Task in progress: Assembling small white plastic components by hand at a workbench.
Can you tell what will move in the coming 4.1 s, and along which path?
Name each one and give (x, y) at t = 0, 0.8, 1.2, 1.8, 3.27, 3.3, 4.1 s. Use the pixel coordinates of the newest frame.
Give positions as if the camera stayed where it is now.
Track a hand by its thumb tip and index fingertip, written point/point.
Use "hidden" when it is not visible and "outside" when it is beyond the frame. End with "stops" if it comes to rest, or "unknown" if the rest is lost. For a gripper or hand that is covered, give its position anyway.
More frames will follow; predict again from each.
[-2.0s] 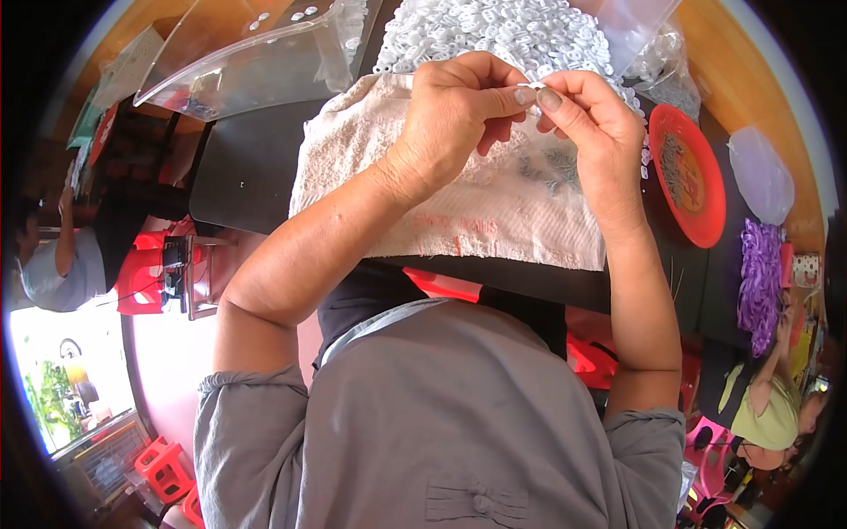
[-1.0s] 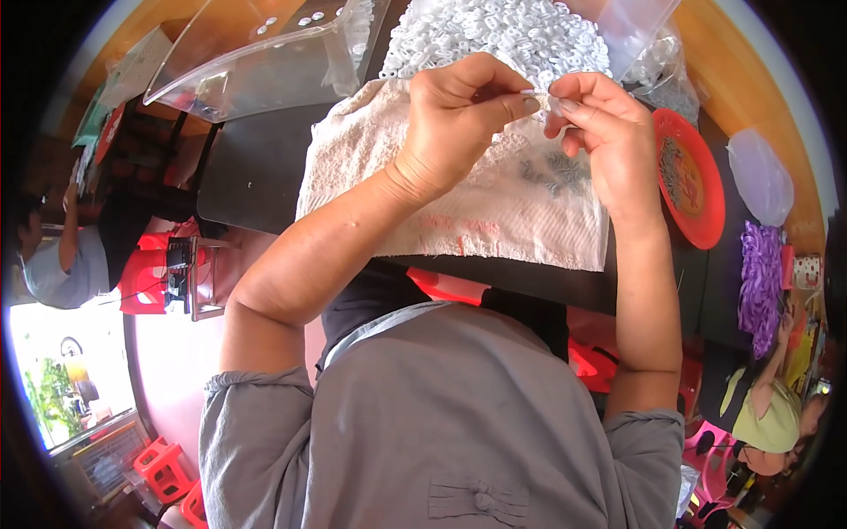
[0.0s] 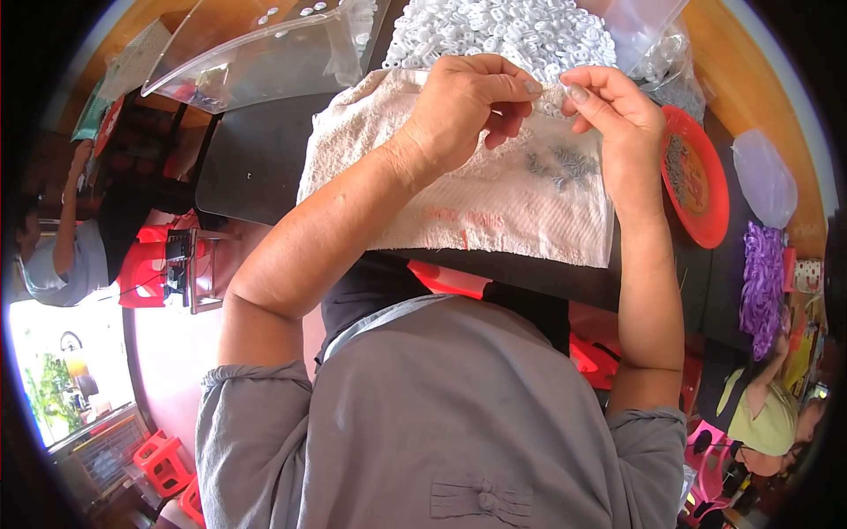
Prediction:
small white plastic part: (547, 91) (547, 92) (549, 87) (553, 100) (555, 106) (554, 106) (551, 111)
left hand: (536, 88)/(533, 99) (538, 86)/(534, 98) (532, 85)/(535, 94) (557, 115)/(556, 93) (563, 123)/(560, 95) (562, 125)/(560, 96) (568, 133)/(558, 107)
right hand: (576, 90)/(564, 78) (561, 96)/(548, 74) (562, 89)/(547, 85) (573, 92)/(554, 108) (573, 98)/(557, 110) (573, 98)/(556, 110) (572, 102)/(550, 119)

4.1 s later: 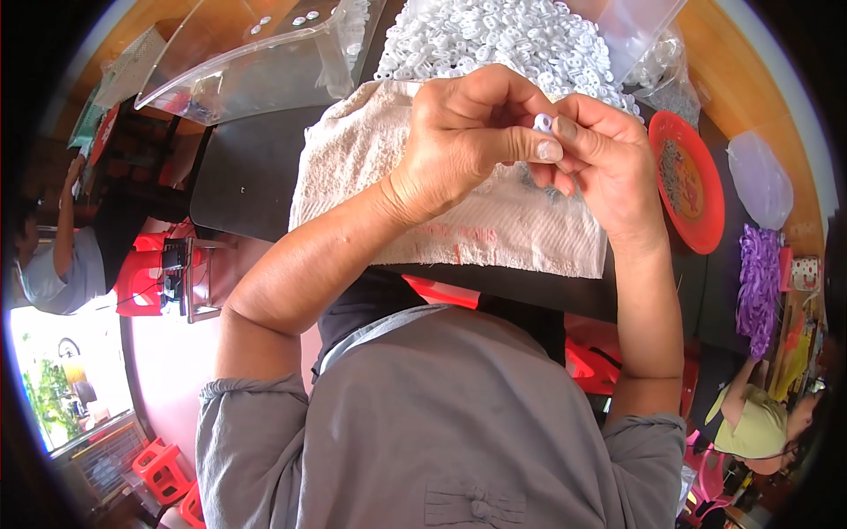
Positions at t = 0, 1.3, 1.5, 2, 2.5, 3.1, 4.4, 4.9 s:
small white plastic part: hidden hidden (512, 113) (539, 123) (519, 119) (523, 101) (534, 105) (533, 108)
left hand: (560, 146)/(550, 118) (483, 139)/(478, 132) (501, 120)/(491, 125) (537, 127)/(524, 129) (514, 115)/(509, 129) (514, 102)/(511, 116) (522, 102)/(523, 116) (524, 109)/(521, 118)
right hand: (564, 113)/(542, 131) (548, 116)/(546, 119) (555, 116)/(552, 118) (551, 115)/(544, 128) (544, 137)/(533, 127) (543, 122)/(543, 117) (550, 105)/(542, 105) (545, 107)/(540, 106)

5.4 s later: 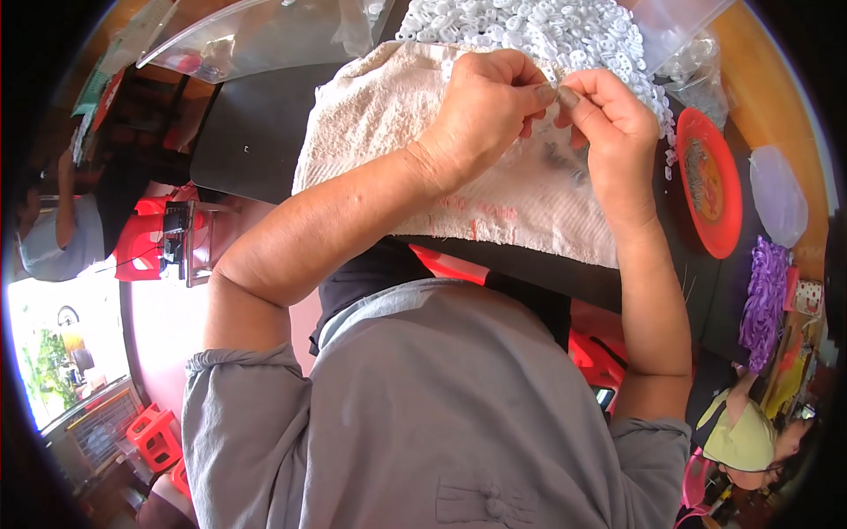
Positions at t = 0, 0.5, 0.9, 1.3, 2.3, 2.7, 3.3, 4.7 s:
small white plastic part: (555, 91) (526, 55) (524, 43) (526, 46) (530, 47) (532, 47) (531, 44) (560, 67)
left hand: (552, 90)/(546, 99) (528, 56)/(524, 67) (520, 44)/(515, 55) (527, 46)/(521, 54) unknown
right hand: (564, 92)/(559, 94) (629, 62)/(622, 54) (577, 49)/(564, 35) (568, 42)/(561, 34) (605, 79)/(594, 83) (564, 110)/(551, 101) (546, 105)/(554, 104) (579, 62)/(569, 71)

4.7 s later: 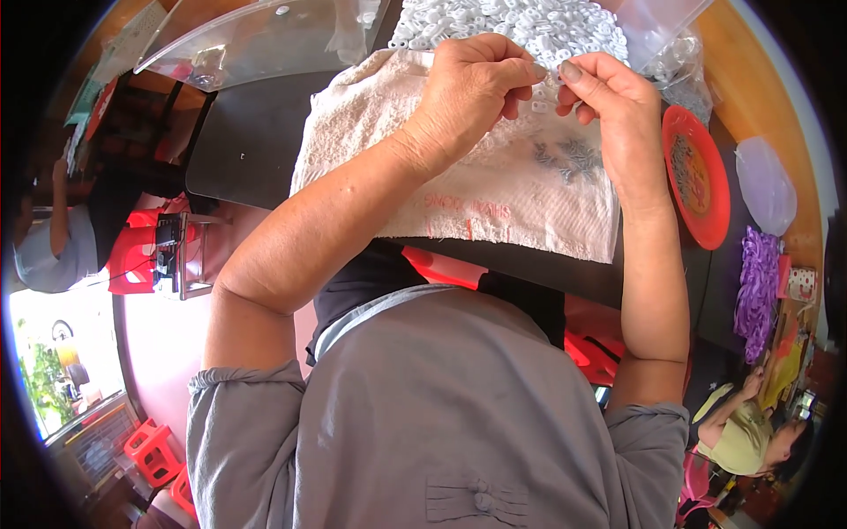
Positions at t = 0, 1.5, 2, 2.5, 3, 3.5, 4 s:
small white plastic part: (549, 74) (552, 81) (553, 98) (540, 94) hidden hidden hidden
left hand: (539, 71)/(538, 82) (566, 97)/(551, 74) (568, 125)/(554, 95) (561, 113)/(544, 99) unknown
right hand: (567, 68)/(557, 77) (571, 73)/(552, 86) (571, 87)/(554, 105) (568, 89)/(537, 100) (593, 50)/(576, 58) (593, 57)/(581, 66) (570, 72)/(562, 61)

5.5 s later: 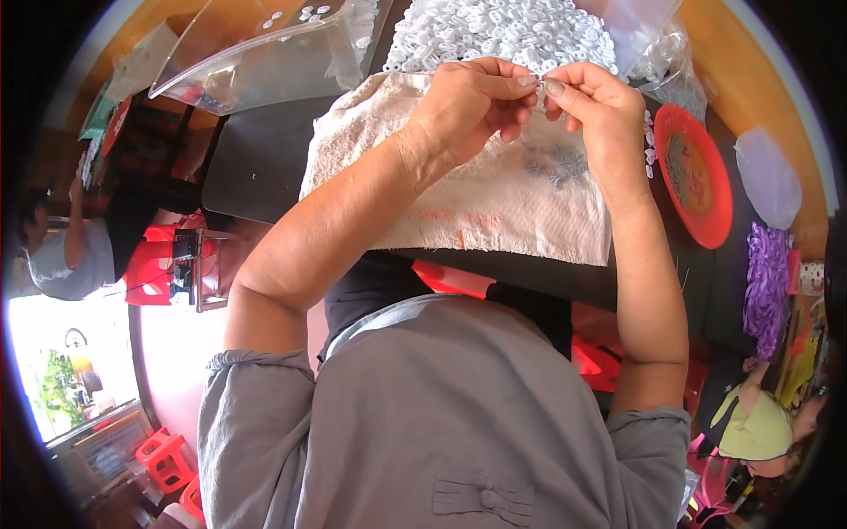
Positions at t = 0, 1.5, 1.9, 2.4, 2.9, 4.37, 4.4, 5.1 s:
small white plastic part: (540, 83) (534, 88) (539, 88) (535, 92) (511, 69) (546, 67) (550, 68) (555, 85)
left hand: (529, 79)/(528, 85) (532, 88)/(527, 94) (532, 86)/(528, 93) (532, 93)/(527, 100) (509, 72)/(506, 78) (543, 75)/(535, 78) (546, 79)/(537, 77) (564, 104)/(554, 80)
right hand: (551, 84)/(546, 81) (544, 86)/(537, 89) (552, 80)/(550, 83) (541, 88)/(538, 95) (543, 49)/(542, 48) (564, 66)/(549, 70) (567, 66)/(551, 70) (573, 74)/(558, 93)

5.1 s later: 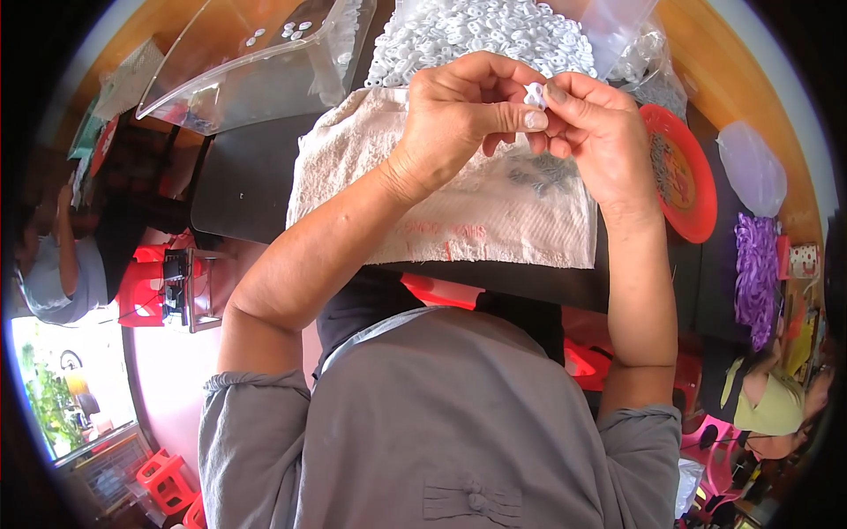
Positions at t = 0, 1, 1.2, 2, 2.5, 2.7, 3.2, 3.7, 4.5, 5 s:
small white plastic part: (535, 95) (527, 110) (518, 109) hidden hidden hidden hidden hidden hidden hidden
small white plastic part: hidden hidden hidden hidden hidden hidden (521, 80) (502, 95) stops
left hand: (544, 114)/(534, 90) (544, 130)/(528, 109) (538, 124)/(520, 108) (499, 64)/(506, 65) (494, 101)/(501, 100) (498, 101)/(502, 100) (514, 82)/(511, 85) (496, 94)/(494, 99) (499, 92)/(495, 98) (504, 95)/(500, 100)
right hand: (552, 83)/(537, 103) (540, 99)/(525, 117) (540, 102)/(522, 120) (572, 73)/(558, 81) (553, 76)/(546, 89) (546, 78)/(543, 93) (540, 82)/(530, 90) (534, 110)/(530, 116) (531, 142)/(524, 139) (527, 136)/(524, 130)

